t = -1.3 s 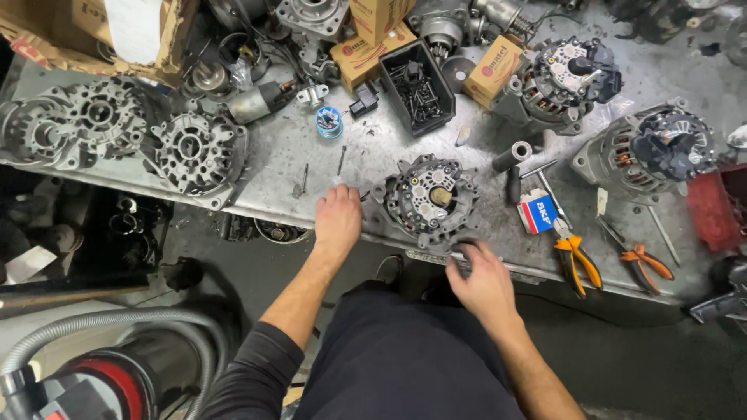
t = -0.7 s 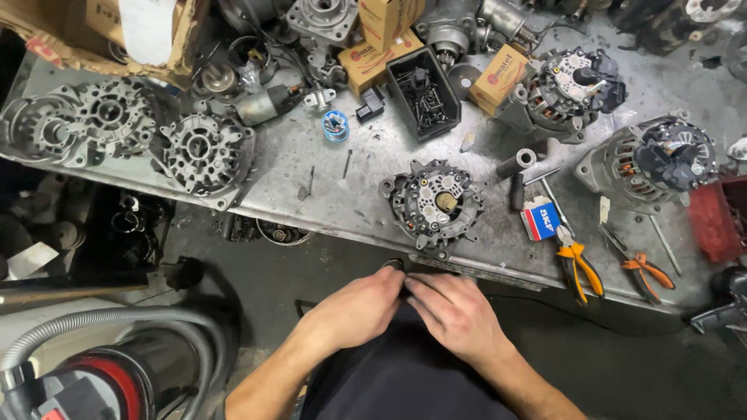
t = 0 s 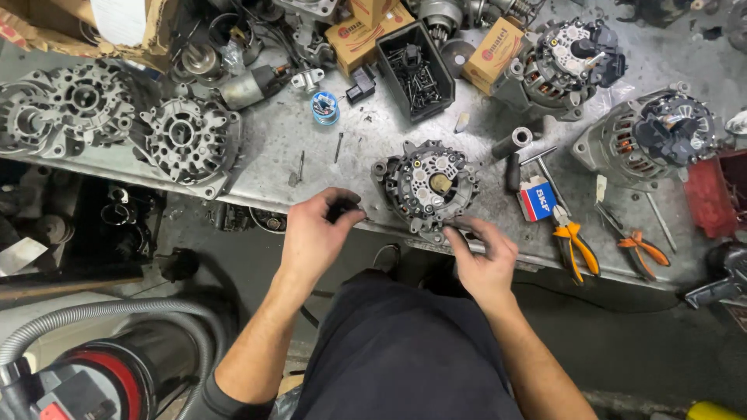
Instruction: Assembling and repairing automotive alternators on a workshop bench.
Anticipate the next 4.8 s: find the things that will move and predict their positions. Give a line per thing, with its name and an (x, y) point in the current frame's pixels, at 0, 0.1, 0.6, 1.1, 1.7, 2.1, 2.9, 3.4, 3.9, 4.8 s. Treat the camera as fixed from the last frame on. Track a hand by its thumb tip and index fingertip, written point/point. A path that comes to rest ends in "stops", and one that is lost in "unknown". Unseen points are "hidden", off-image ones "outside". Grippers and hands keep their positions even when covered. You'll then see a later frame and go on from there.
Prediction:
long dark bolt: (360, 216) (358, 215) (360, 199) (380, 177) hidden hidden hidden hidden hidden hidden
long dark bolt: (338, 147) (338, 147) (338, 147) (338, 147) (338, 147) (338, 147) (338, 147) (338, 147) (338, 147) (306, 160)
left hand: (362, 217)/(357, 201) (357, 216)/(353, 201) (357, 198)/(359, 184) (384, 179)/(382, 165) (392, 188)/(394, 174) (381, 198)/(385, 178) (386, 184)/(388, 169) (374, 200)/(383, 181) (331, 166)/(321, 154) (300, 171)/(289, 173)
right hand: (448, 234)/(458, 222) (447, 230)/(456, 221) (445, 236)/(445, 230) (443, 235)/(443, 230) (444, 236)/(444, 224) (444, 240)/(444, 228) (434, 243)/(434, 230) (433, 244)/(437, 230) (448, 239)/(475, 205) (474, 249)/(481, 245)

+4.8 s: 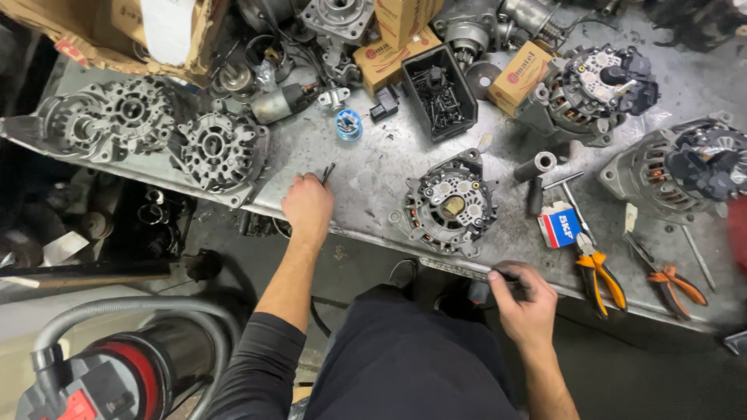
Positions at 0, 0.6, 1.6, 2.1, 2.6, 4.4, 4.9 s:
long dark bolt: (323, 176) (451, 300) (446, 259) (450, 246) hidden hidden hidden
long dark bolt: (329, 174) (470, 282) (505, 263) (520, 273) (535, 265) hidden hidden
left hand: (324, 183)/(313, 185) (447, 300)/(444, 308) (446, 268)/(442, 255) (438, 256)/(445, 241) (439, 277)/(458, 251) unknown
right hand: (494, 274)/(500, 270) (460, 310)/(466, 300) (506, 267)/(501, 263) (523, 274)/(519, 270) (518, 265)/(531, 248) unknown

